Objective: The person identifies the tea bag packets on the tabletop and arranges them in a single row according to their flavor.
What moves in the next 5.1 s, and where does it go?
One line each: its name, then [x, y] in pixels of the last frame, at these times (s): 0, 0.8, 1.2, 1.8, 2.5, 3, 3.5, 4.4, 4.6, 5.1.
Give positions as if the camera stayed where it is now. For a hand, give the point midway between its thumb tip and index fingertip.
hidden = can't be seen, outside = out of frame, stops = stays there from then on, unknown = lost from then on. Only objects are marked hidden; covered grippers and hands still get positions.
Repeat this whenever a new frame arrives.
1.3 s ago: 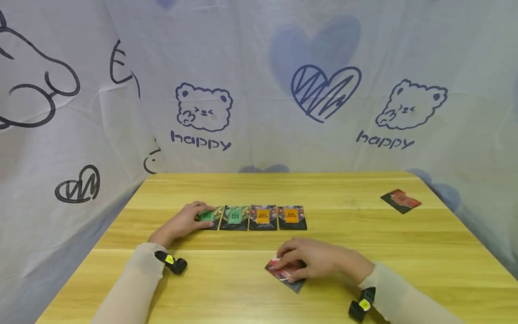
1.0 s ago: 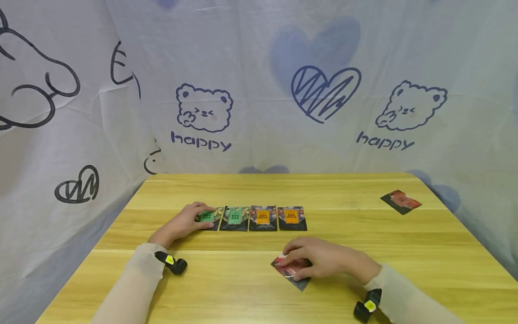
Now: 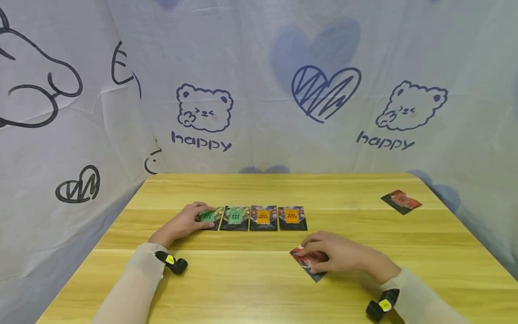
red tea bag packet: [312, 263] [325, 250] [328, 245] [327, 236] [324, 225] [322, 220] stops
right hand: [299, 257] [312, 248] [315, 240] [315, 230] [311, 219] [307, 213] [308, 212] [321, 205] [331, 201] [359, 189]

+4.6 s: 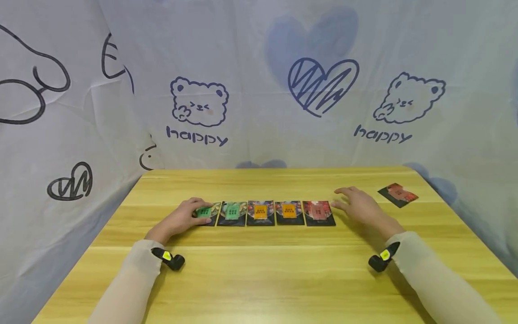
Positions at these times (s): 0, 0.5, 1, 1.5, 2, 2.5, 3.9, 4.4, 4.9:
red tea bag packet: [398, 194] [398, 194] [397, 195] [395, 195] [395, 195] [394, 196] [381, 203] [374, 206] [367, 207]
right hand: [328, 196] [356, 183] [371, 179] [377, 184] [381, 188] [379, 191] [364, 199] [355, 203] [350, 204]

